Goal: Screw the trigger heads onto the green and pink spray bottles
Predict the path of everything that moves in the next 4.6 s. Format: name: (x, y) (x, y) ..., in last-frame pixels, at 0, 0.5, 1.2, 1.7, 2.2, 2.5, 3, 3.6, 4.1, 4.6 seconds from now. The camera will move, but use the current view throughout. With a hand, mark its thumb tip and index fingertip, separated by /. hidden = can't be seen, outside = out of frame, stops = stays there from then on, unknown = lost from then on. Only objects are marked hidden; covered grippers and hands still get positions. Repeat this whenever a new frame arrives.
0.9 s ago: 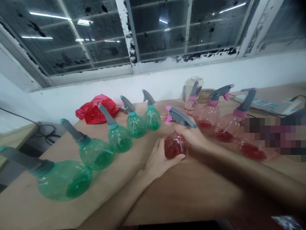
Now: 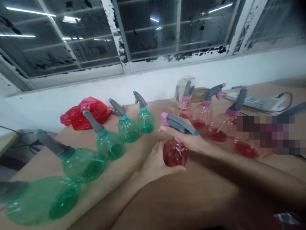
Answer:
right hand: (163, 130)/(162, 129) (165, 131)/(161, 127) (165, 133)/(160, 125) (165, 129)/(164, 133) (165, 130)/(164, 131) (166, 131)/(163, 130) (166, 132)/(163, 130) (164, 130)/(166, 134) (167, 130)/(164, 129) (167, 130)/(162, 124)

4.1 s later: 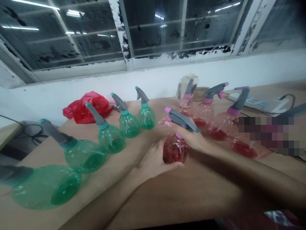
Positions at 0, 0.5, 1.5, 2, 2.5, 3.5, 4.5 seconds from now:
pink spray bottle with grey trigger head: (176, 142) (177, 143) (176, 144) (177, 143) (173, 120) (164, 113) (167, 109)
left hand: (183, 165)/(172, 135) (183, 166)/(172, 136) (182, 166)/(172, 137) (182, 164)/(171, 134) (171, 152)/(166, 136) (171, 154)/(168, 141) (169, 149)/(168, 138)
right hand: (167, 125)/(165, 124) (167, 125)/(163, 119) (167, 123)/(168, 129) (175, 147)/(176, 134) (169, 117)/(175, 109) (162, 115)/(165, 105) (185, 133)/(192, 120)

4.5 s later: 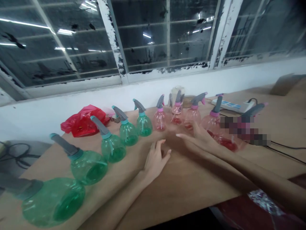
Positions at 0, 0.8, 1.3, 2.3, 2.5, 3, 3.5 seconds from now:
pink spray bottle with grey trigger head: (177, 113) (182, 110) (182, 111) (186, 162) (184, 154) (180, 149) (178, 145)
left hand: (168, 152)/(166, 142) (181, 96)/(175, 91) (177, 88)/(176, 82) (192, 146)/(180, 125) (186, 134)/(183, 127) (180, 130)/(180, 132) (181, 129)/(182, 124)
right hand: (180, 136)/(184, 124) (253, 180)/(249, 176) (243, 179)/(237, 174) (176, 182)/(168, 153) (175, 179)/(166, 142) (173, 176)/(166, 139) (173, 170)/(169, 138)

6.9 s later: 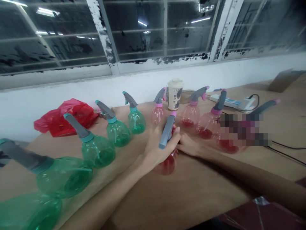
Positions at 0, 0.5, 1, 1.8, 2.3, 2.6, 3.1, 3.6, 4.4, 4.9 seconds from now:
pink spray bottle with grey trigger head: (167, 157) (166, 153) (168, 154) (169, 153) (169, 151) (170, 151) (169, 151) (169, 150) (166, 139) (172, 120)
left hand: (178, 130)/(177, 134) (177, 129)/(179, 125) (177, 134)/(180, 125) (173, 128)/(175, 132) (175, 129)/(175, 124) (175, 128)/(176, 124) (173, 128)/(176, 124) (176, 125)/(173, 123) (174, 145)/(163, 130) (180, 122)/(168, 111)

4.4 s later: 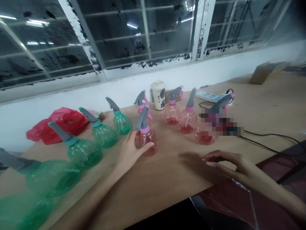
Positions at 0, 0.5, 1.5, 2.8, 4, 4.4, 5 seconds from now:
pink spray bottle with grey trigger head: (146, 138) (154, 120) (156, 114) stops
pink spray bottle with grey trigger head: (172, 111) (172, 111) (172, 111) (173, 110) (169, 128) (150, 156) (146, 163)
pink spray bottle with grey trigger head: (187, 119) (187, 119) (187, 119) (187, 119) (196, 127) (194, 129) (194, 129)
pink spray bottle with grey trigger head: (207, 129) (207, 129) (207, 129) (207, 129) (222, 135) stops
left hand: (151, 143)/(143, 131) (160, 122)/(150, 113) (160, 116)/(152, 108) (176, 105)/(169, 97) (175, 121)/(166, 117) (158, 150)/(143, 141) (152, 143)/(149, 134)
right hand: (212, 165)/(204, 161) (216, 166)/(209, 163) (214, 165)/(208, 162) (199, 127)/(209, 118) (220, 140)/(230, 123) (215, 169)/(216, 152) (142, 181)/(139, 150)

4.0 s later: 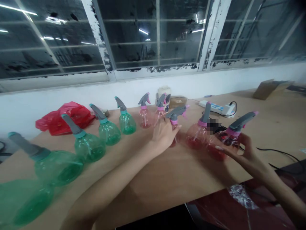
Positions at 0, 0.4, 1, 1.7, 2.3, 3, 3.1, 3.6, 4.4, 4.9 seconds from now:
pink spray bottle with grey trigger head: (172, 132) (152, 157) (147, 163) (143, 157) (141, 159) (143, 155) stops
left hand: (179, 126)/(171, 121) (162, 151)/(147, 141) (157, 144)/(154, 135) (152, 136)/(151, 131) (151, 134)/(151, 137) (150, 134)/(150, 129) (150, 134)/(151, 129) (148, 134)/(150, 133) (148, 134)/(149, 130) (148, 134)/(147, 133)
right hand: (222, 148)/(232, 134) (215, 175)/(217, 160) (144, 179)/(143, 149) (157, 147)/(154, 138) (150, 145)/(151, 138) (152, 146)/(151, 144) (152, 146)/(151, 145) (153, 145)/(151, 143) (154, 143)/(152, 141) (146, 169)/(145, 145)

